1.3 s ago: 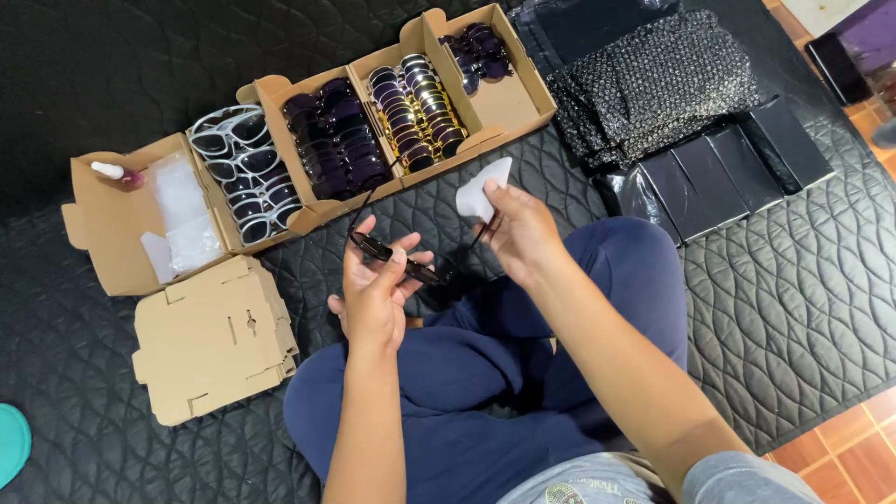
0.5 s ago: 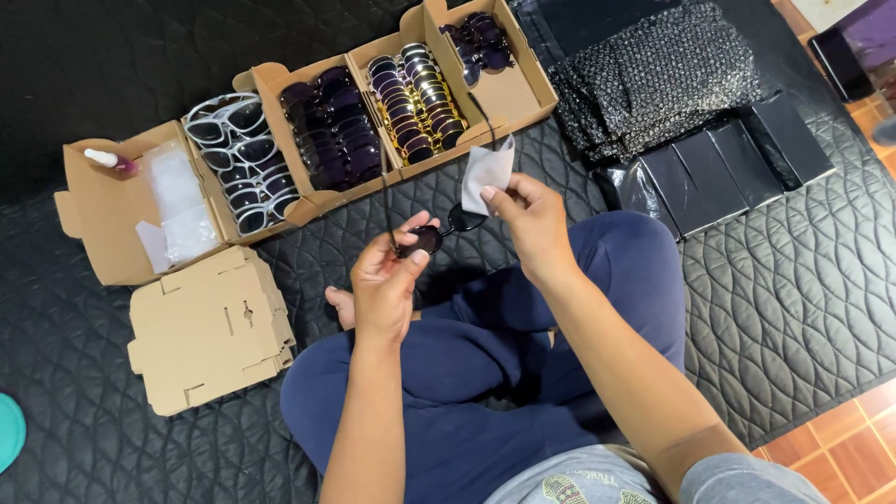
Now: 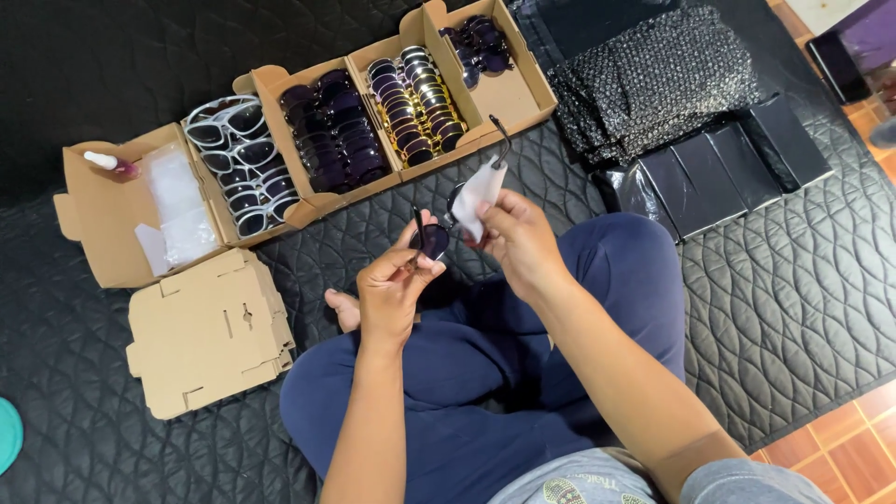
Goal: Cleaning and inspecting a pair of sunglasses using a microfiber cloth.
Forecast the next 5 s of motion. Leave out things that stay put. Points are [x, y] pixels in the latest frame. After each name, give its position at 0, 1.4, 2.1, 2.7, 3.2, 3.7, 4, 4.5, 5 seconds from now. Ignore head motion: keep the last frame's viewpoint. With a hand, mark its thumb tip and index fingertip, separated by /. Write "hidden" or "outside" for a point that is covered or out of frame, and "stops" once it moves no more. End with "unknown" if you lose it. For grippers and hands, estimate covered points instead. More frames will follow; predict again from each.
black sunglasses: [451, 224] [469, 223] [464, 214] [471, 230] [471, 224] [468, 222] [463, 225] [457, 221] [454, 220]
white microfiber cloth: [479, 196] [481, 191] [463, 226] [483, 209] [482, 193] [477, 191] [470, 202] stops
left hand: [445, 264]/[433, 264] [472, 278]/[466, 269] [464, 277]/[457, 270] [469, 284]/[462, 278] [469, 286]/[463, 278] [469, 281]/[463, 271] [465, 283]/[459, 270] stops
right hand: [473, 204]/[468, 199] [471, 190]/[473, 191] [447, 230]/[447, 228] [475, 210]/[471, 210] [471, 188]/[476, 187] [470, 194]/[471, 193] [464, 211]/[467, 205] [462, 212]/[463, 205] [458, 214]/[458, 202]

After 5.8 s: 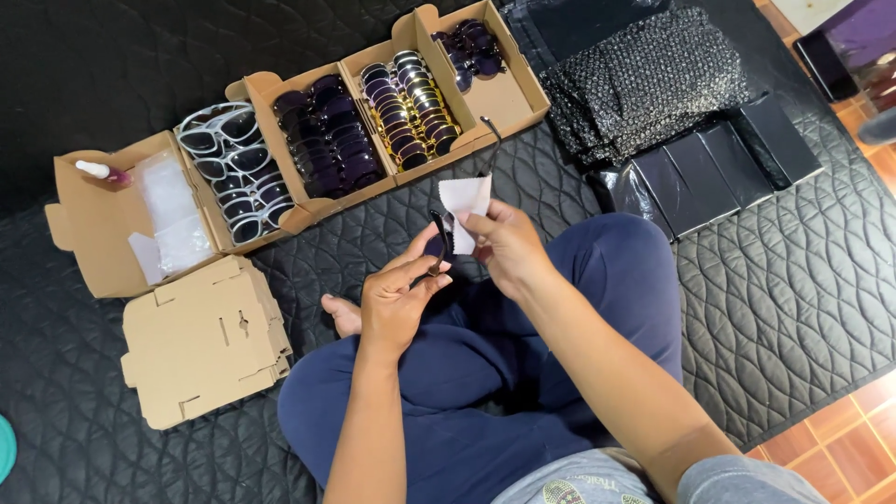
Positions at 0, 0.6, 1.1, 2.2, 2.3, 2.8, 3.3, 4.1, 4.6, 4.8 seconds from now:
black sunglasses: [447, 227] [440, 235] [400, 250] [397, 257] [401, 258] [396, 259] [387, 254] [390, 252] [401, 254] [401, 256]
white microfiber cloth: [465, 209] [480, 206] [447, 242] [451, 231] [472, 204] [453, 226] [469, 203] [474, 199] [485, 169] [487, 175]
left hand: [455, 278]/[452, 268] [388, 248]/[393, 235] [394, 242]/[372, 219] [382, 240]/[382, 230] [383, 240]/[384, 231] [379, 241]/[380, 232] [381, 242]/[363, 224] [391, 244]/[368, 223] stops
right hand: [456, 216]/[459, 210] [466, 202]/[468, 193] [440, 239]/[441, 231] [433, 245]/[433, 228] [463, 212]/[458, 201] [439, 229]/[433, 215] [462, 207]/[459, 202] [470, 202]/[465, 197] [480, 167]/[476, 169] [482, 169]/[480, 172]

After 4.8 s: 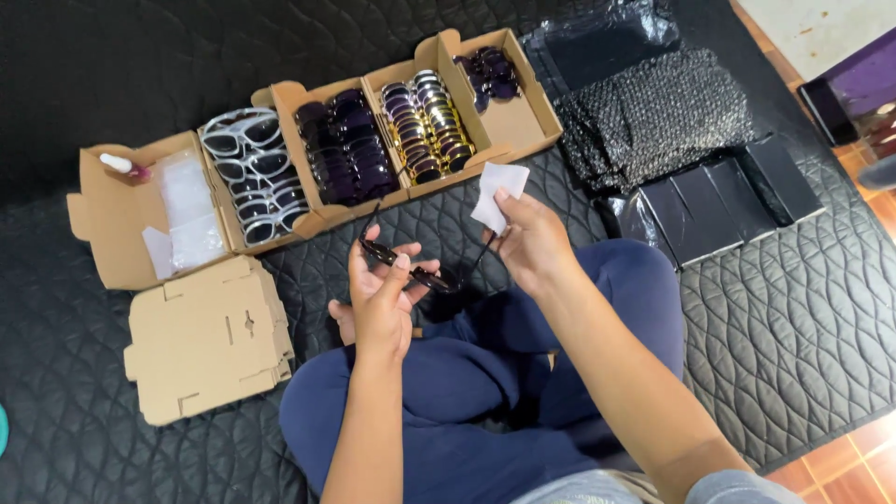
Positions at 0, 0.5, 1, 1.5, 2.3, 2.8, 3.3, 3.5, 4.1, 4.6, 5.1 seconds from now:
black sunglasses: [410, 267] [409, 265] [406, 261] [460, 242] [469, 237] [472, 236] [461, 224] stops
white microfiber cloth: [498, 195] [497, 191] [464, 242] [500, 183] [485, 208] [490, 199] [464, 232] [450, 243] [462, 234] [467, 251] [462, 247]
left hand: [404, 257]/[375, 230] [405, 255]/[376, 233] [404, 256]/[372, 240] [436, 269]/[422, 263] [462, 284]/[453, 280] [473, 288]/[468, 286] [465, 282]/[459, 275] stops
right hand: [494, 188]/[492, 191] [493, 190]/[489, 188] [457, 249]/[457, 248] [500, 199]/[501, 199] [476, 211]/[481, 209] [483, 190]/[484, 193] [449, 238]/[451, 239] [433, 264]/[436, 257] [446, 250]/[446, 247] [458, 269]/[452, 251] [461, 249]/[451, 246]

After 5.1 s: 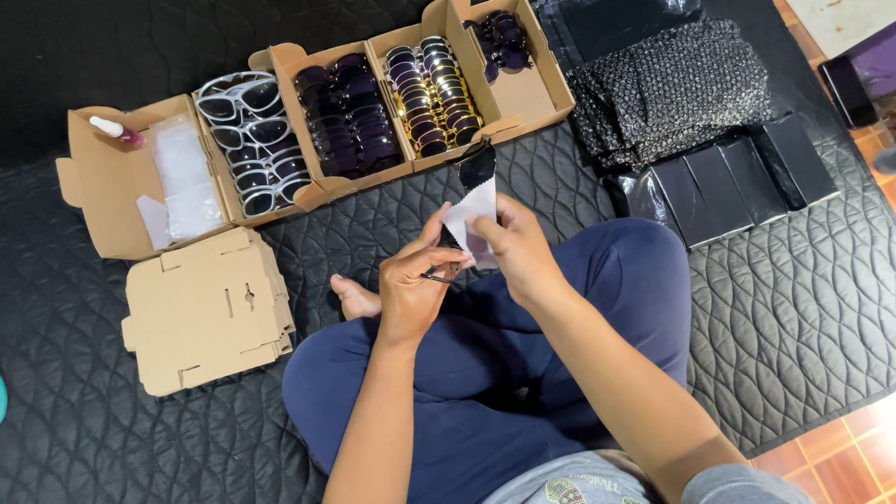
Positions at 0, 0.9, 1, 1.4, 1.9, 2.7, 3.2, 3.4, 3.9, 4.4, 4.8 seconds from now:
black sunglasses: [469, 199] [470, 200] [472, 199] [471, 199] [472, 200] [477, 207] [483, 211] [484, 211] [487, 212] [477, 204] [478, 204]
white microfiber cloth: [473, 221] [464, 226] [464, 226] [475, 228] [458, 222] [494, 186] [488, 186] [487, 191] [491, 192] [478, 212] [471, 223]
right hand: [472, 224]/[462, 220] [454, 246]/[452, 227] [455, 235]/[454, 225] [467, 231]/[460, 219] [444, 223]/[456, 224] [506, 171]/[501, 171] [492, 170]/[500, 160] [488, 178]/[495, 175] [489, 180]/[495, 181] [474, 214]/[474, 216] [461, 226]/[466, 224]

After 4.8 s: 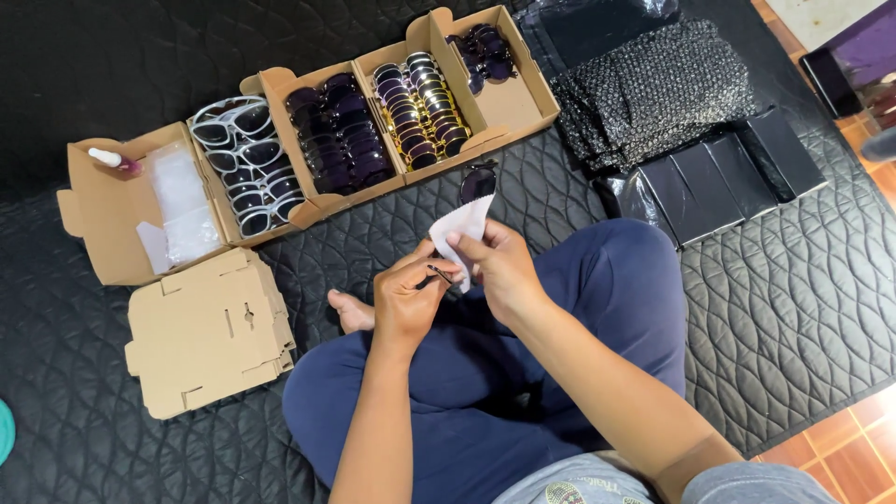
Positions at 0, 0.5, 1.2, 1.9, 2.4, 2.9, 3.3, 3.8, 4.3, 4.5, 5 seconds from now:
black sunglasses: [465, 214] [464, 223] [455, 235] [416, 252] [411, 236] [413, 201] [401, 163] [399, 159] [398, 162] [399, 163] [389, 171]
white microfiber cloth: [459, 234] [477, 217] [496, 200] [461, 250] [469, 224] [473, 183] [457, 149] [458, 159] [497, 125] [499, 122] [457, 154]
left hand: [456, 272]/[454, 270] [469, 277]/[466, 274] [414, 245]/[415, 227] [416, 245]/[378, 214] [399, 222]/[389, 211] [399, 185]/[392, 182] [388, 144]/[378, 149] [401, 144]/[376, 134] [408, 161]/[371, 121] [412, 167]/[376, 125] [393, 160]/[363, 140]
right hand: [449, 237]/[455, 235] [472, 212]/[471, 214] [481, 196]/[487, 185] [451, 241]/[452, 235] [463, 224]/[462, 208] [467, 173]/[459, 167] [449, 142]/[445, 138] [451, 159]/[450, 156] [491, 110]/[484, 119] [491, 105]/[483, 115] [446, 161]/[451, 150]

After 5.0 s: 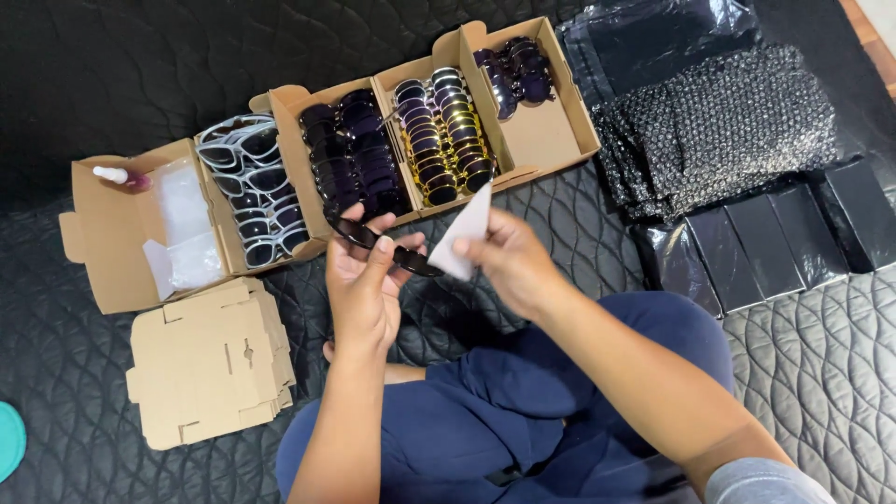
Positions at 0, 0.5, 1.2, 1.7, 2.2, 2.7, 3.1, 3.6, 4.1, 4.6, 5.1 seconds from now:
black sunglasses: [385, 248] [403, 252] [394, 254] [404, 254] [398, 255] [396, 253] [393, 254] [387, 261] [393, 259] [392, 255] [383, 256]
white microfiber cloth: [463, 234] [449, 256] [515, 192] [448, 258] [524, 188] [438, 265] [472, 226] [502, 196] [484, 218] [464, 237] [500, 199]
left hand: [388, 239]/[359, 209] [389, 237]/[380, 221] [400, 249]/[361, 210] [391, 239]/[382, 222] [400, 245]/[377, 212] [385, 240]/[369, 223] [392, 241]/[364, 212] [396, 254]/[353, 206] [388, 245]/[374, 219] [393, 244]/[368, 215] [391, 251]/[354, 208]
right hand: [449, 242]/[457, 226] [436, 265]/[439, 246] [513, 175]/[503, 181] [434, 271]/[435, 247] [518, 169]/[512, 181] [419, 282]/[425, 250] [467, 217]/[458, 216] [505, 176]/[488, 184] [487, 210]/[480, 207] [460, 230]/[455, 224] [502, 186]/[492, 188]

